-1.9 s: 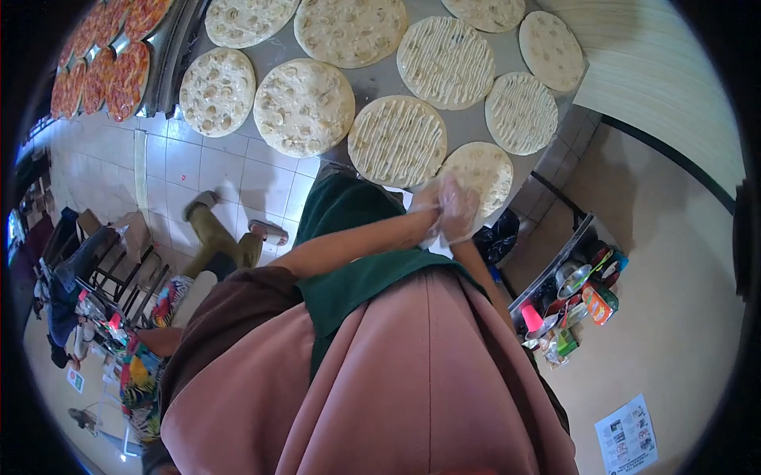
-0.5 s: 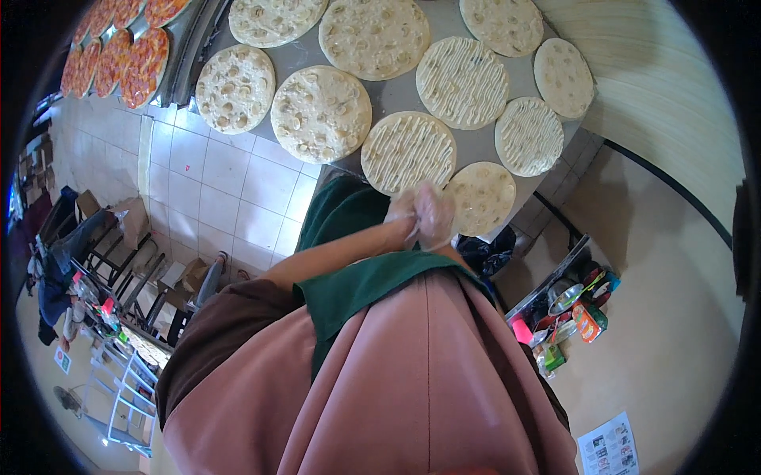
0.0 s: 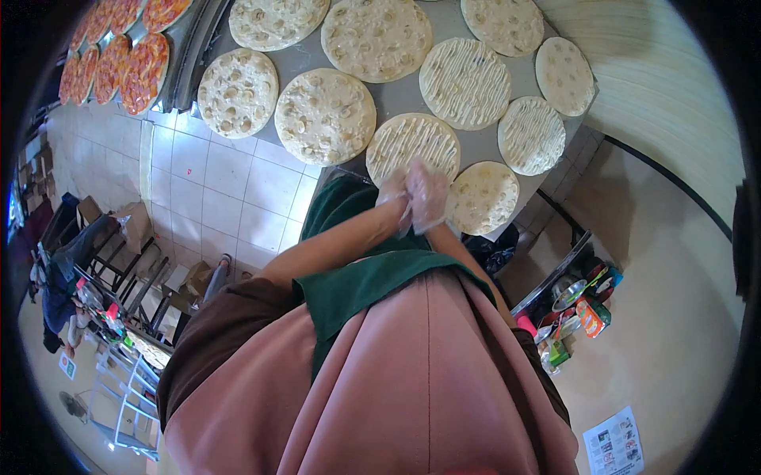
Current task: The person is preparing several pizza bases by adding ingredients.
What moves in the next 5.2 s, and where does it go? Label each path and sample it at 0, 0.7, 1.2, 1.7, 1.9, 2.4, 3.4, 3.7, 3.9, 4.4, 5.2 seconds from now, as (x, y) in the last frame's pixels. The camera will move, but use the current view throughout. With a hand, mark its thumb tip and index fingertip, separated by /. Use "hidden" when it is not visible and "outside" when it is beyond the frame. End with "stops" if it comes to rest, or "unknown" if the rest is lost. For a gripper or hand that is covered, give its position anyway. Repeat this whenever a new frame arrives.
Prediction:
clear plastic piping bag: (411, 196) (486, 225) (477, 230) (475, 241) (494, 211) (500, 210) (491, 223) (493, 237) (492, 237) (487, 250) (522, 210)
left hand: (414, 172)/(421, 180) (475, 191)/(475, 207) (467, 207)/(468, 219) (470, 214)/(473, 222) (475, 190)/(483, 199) (485, 191)/(491, 201) (486, 219)/(481, 214) (484, 219)/(487, 221) (486, 226)/(484, 226) (489, 240)/(481, 237) (514, 211)/(505, 204)
right hand: (420, 165)/(417, 182) (526, 216)/(501, 234) (518, 213)/(499, 234) (511, 222)/(495, 242) (530, 199)/(513, 218) (531, 200)/(516, 219) (530, 213)/(515, 230) (518, 222)/(506, 238) (520, 223)/(504, 237) (516, 233)/(502, 249) (551, 201)/(536, 216)

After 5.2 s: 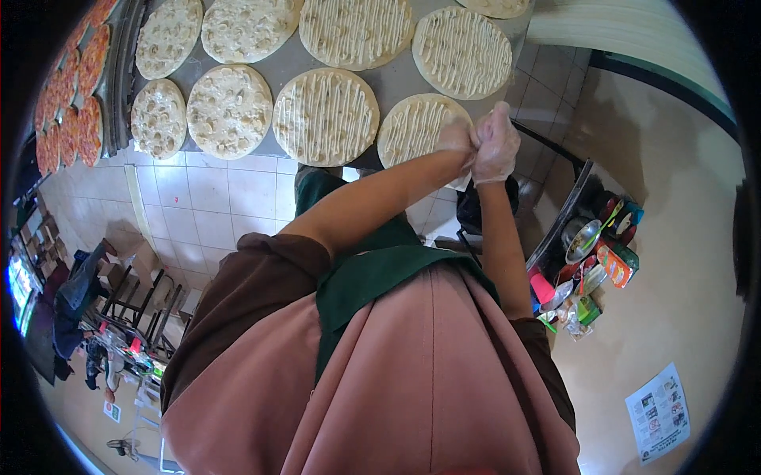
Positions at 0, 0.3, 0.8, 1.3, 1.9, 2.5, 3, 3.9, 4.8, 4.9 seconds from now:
clear plastic piping bag: (477, 138) (449, 203) (470, 178) (517, 189) (512, 176) (510, 198) (478, 177) (476, 125) (462, 183) (467, 160)
left hand: (474, 144)/(462, 140) (458, 198)/(445, 193) (471, 176)/(456, 169) (498, 175)/(521, 191) (513, 177)/(520, 181) (483, 153)/(488, 166) (483, 170)/(492, 171) (477, 131)/(477, 124) (458, 182)/(472, 187) (465, 169)/(470, 165)
right hand: (500, 112)/(488, 138) (474, 170)/(461, 190) (492, 153)/(479, 170) (518, 192)/(523, 164) (533, 207)/(520, 196) (526, 212)/(514, 211) (511, 167)/(488, 172) (501, 107)/(489, 125) (461, 167)/(466, 159) (467, 147)/(476, 137)

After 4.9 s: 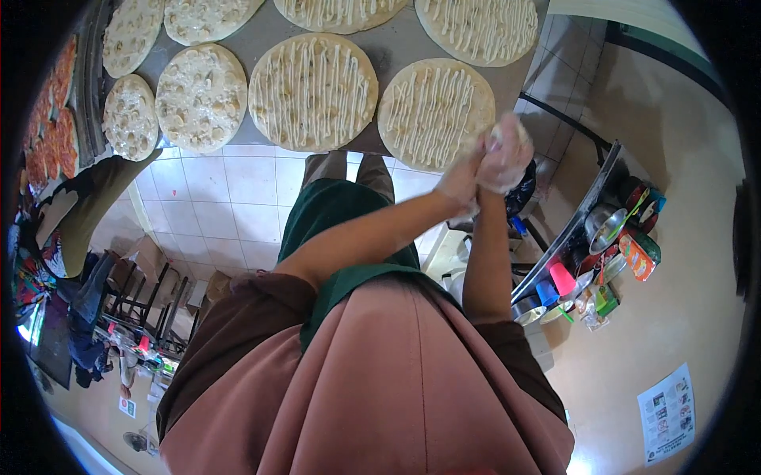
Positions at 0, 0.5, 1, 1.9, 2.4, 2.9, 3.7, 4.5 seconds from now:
clear plastic piping bag: (491, 142) (493, 165) (503, 141) (521, 124) (519, 101) (499, 136) (483, 115) (480, 145)
left hand: (490, 154)/(494, 148) (484, 169)/(503, 173) (503, 152)/(512, 149) (521, 138)/(528, 135) (513, 110)/(527, 116) (494, 146)/(500, 143) (473, 142)/(475, 136) (437, 163)/(478, 173)
right hand: (491, 127)/(502, 116) (494, 153)/(502, 142) (506, 129)/(517, 121) (522, 114)/(531, 102) (533, 85)/(529, 83) (500, 124)/(506, 125) (485, 106)/(489, 96) (478, 137)/(466, 135)

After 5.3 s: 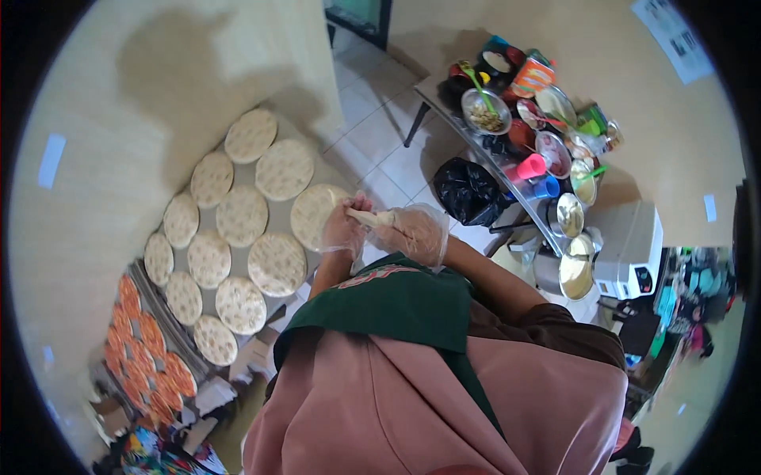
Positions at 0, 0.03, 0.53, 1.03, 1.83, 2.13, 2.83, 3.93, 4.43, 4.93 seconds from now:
clear plastic piping bag: (371, 218) (379, 214) (532, 170) (535, 176) (547, 159) (536, 170) (536, 184) (552, 184) (561, 176) (562, 174)
left hand: (345, 202)/(351, 203) (350, 198)/(356, 199) (517, 149)/(522, 156) (535, 168)/(535, 184) (541, 163)/(536, 159) (530, 170)/(527, 166) (532, 186)/(525, 183) (537, 190)/(535, 184) (554, 176)/(555, 173) (557, 172)/(558, 169)
right hand: (380, 232)/(383, 233) (390, 228)/(393, 231) (546, 177)/(541, 182) (544, 174)/(542, 175) (558, 186)/(558, 187) (551, 199)/(551, 205) (558, 204)/(555, 210) (564, 184)/(561, 187) (571, 183)/(571, 184) (570, 180)/(565, 184)

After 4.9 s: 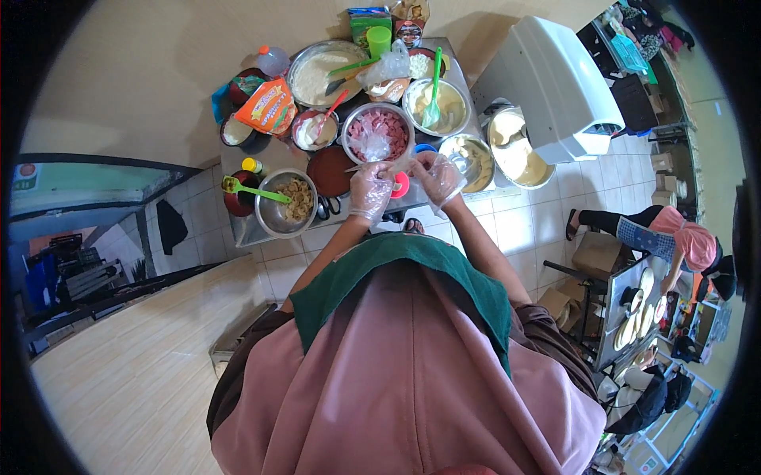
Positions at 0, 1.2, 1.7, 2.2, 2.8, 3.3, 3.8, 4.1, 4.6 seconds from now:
clear plastic piping bag: (400, 165) (385, 179) (390, 191) (392, 196) (391, 207) (398, 201) (401, 194) (396, 198) (393, 199)
left hand: (391, 173)/(390, 166) (348, 175)/(351, 174) (364, 196)/(365, 186) (370, 199)/(368, 184) (372, 206)/(376, 199) (377, 190)/(378, 187) (380, 192)/(382, 189) (366, 189)/(372, 187) (369, 219)/(351, 213)
right hand: (412, 164)/(414, 166) (429, 175)/(429, 177) (430, 183)/(413, 178) (415, 191)/(409, 183) (405, 192)/(403, 188) (414, 197)/(411, 195) (422, 196)/(418, 180) (420, 198)/(421, 185) (415, 192)/(419, 189)

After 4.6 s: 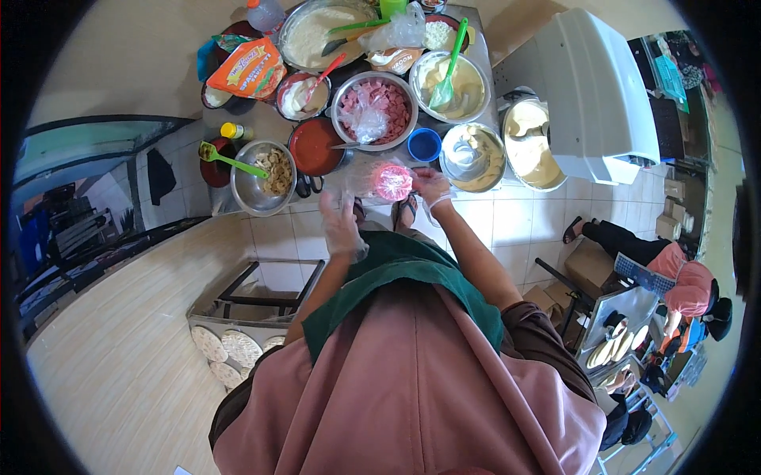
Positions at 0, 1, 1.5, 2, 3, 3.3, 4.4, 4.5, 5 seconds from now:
clear plastic piping bag: (383, 180) (387, 177) (385, 170) (368, 177) (382, 180) stops
small steel bowl of white sauce: (302, 96) (302, 96) (302, 96) (302, 96) (295, 97) (314, 109) (352, 155) (365, 159) (360, 162)
red spatula: (325, 74) (325, 74) (325, 74) (325, 74) (325, 74) (325, 74) (399, 145) (386, 131) (361, 142)
left hand: (351, 204)/(333, 193) (366, 153)/(327, 132) (356, 136)/(332, 110) (271, 109)/(273, 111) (265, 110)/(263, 109) (268, 119)/(291, 112) (306, 155)/(314, 132) (325, 154)/(330, 129) (336, 145)/(342, 122)
right hand: (409, 176)/(413, 172) (413, 193)/(420, 166) (359, 198)/(364, 186) (330, 172)/(344, 172) (317, 106)/(332, 102) (342, 103)/(333, 106) (431, 159)/(435, 159) (423, 150)/(428, 151) (405, 162)/(409, 157)

